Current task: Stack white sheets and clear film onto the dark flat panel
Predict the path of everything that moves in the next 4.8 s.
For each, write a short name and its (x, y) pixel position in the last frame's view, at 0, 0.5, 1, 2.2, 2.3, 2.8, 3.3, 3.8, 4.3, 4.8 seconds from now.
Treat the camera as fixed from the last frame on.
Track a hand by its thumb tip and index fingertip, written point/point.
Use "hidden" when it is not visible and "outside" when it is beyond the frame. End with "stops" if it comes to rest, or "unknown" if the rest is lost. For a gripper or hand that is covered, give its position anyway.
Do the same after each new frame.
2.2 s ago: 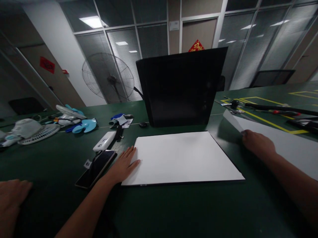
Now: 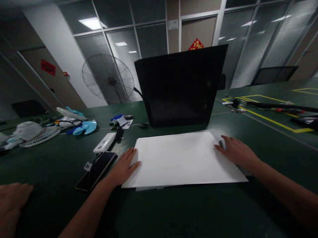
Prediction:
thin translucent film: (183, 159) (181, 160) (178, 158) (177, 158) (177, 158) (178, 158) (179, 158) (178, 157) (179, 154) (181, 150)
left hand: (139, 163)/(136, 150) (140, 163)/(136, 150) (138, 161)/(136, 150) (137, 159)/(136, 150) (137, 159)/(136, 150) (137, 159)/(136, 150) (136, 158)/(136, 150) (133, 156)/(136, 150) (127, 159)/(134, 149) (131, 160)/(136, 148)
right hand: (216, 145)/(221, 137) (215, 146)/(218, 139) (211, 148)/(210, 141) (201, 194)/(185, 165) (200, 196)/(184, 167) (197, 187)/(188, 175) (198, 187)/(193, 186) (202, 195)/(198, 193) (208, 195)/(199, 190) (215, 183)/(206, 180)

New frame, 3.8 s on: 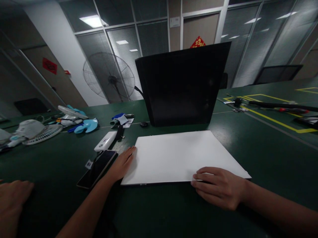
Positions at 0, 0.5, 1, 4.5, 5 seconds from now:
thin translucent film: (179, 156) (179, 153) (182, 149) hidden hidden
right hand: (202, 195)/(198, 192) (208, 195)/(199, 190) (216, 183)/(206, 179) unknown

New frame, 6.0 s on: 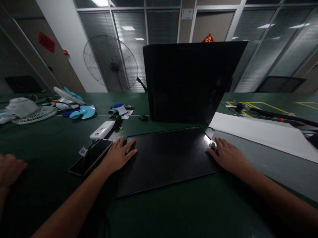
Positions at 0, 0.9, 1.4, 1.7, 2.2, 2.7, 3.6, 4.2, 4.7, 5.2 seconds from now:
dark flat panel: (169, 157) (140, 169) (140, 169) (140, 169) hidden hidden hidden hidden hidden hidden
glossy clear film: (273, 161) (232, 155) (214, 161) (201, 164) (186, 163) (183, 162) (172, 166) (172, 166) (172, 166) hidden
frosted white sheet: hidden hidden hidden hidden hidden hidden (259, 136) (255, 160) (212, 165) (186, 163)
left hand: (135, 150)/(134, 140) (136, 150)/(135, 140) (137, 151)/(136, 139) (136, 150)/(137, 139) (137, 154)/(138, 141) (138, 153)/(137, 140) (137, 154)/(135, 142) (139, 153)/(136, 140) (141, 153)/(139, 141) (141, 155)/(140, 142)
right hand: (209, 148)/(215, 137) (193, 195)/(184, 165) (191, 184)/(188, 166) (191, 200)/(181, 173) (201, 165)/(197, 149) (214, 148)/(216, 143) (224, 133)/(225, 129) (214, 158)/(217, 161) (161, 187)/(158, 178) (140, 204)/(141, 185)

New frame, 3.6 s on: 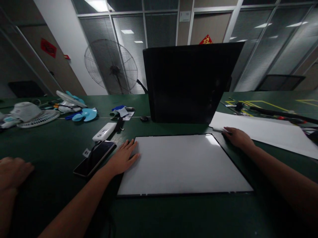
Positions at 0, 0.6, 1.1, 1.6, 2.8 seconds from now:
frosted white sheet: (258, 134) (255, 158) (213, 163) (188, 162) (184, 162)
right hand: (224, 132)/(225, 128) (215, 157)/(218, 160) (163, 186)/(160, 177) (143, 202)/(143, 184) unknown

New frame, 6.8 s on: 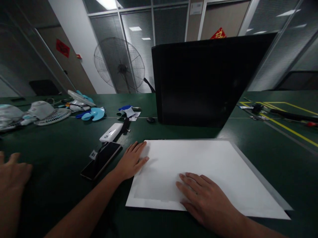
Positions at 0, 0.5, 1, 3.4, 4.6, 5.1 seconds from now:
thin translucent film: (199, 169) (195, 173) (194, 173) outside outside (295, 148)
right hand: (184, 200)/(177, 184) (180, 216)/(170, 190) (185, 217)/(177, 195) outside outside unknown

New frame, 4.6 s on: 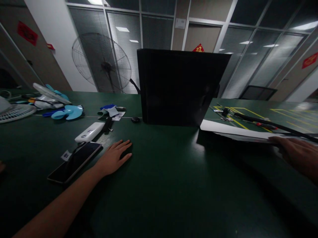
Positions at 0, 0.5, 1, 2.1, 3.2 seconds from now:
dark flat panel: hidden hidden (225, 185) (168, 176) (168, 176)
thin translucent film: (248, 132) (237, 134) stops
glossy clear film: hidden hidden hidden (259, 152) (200, 158)

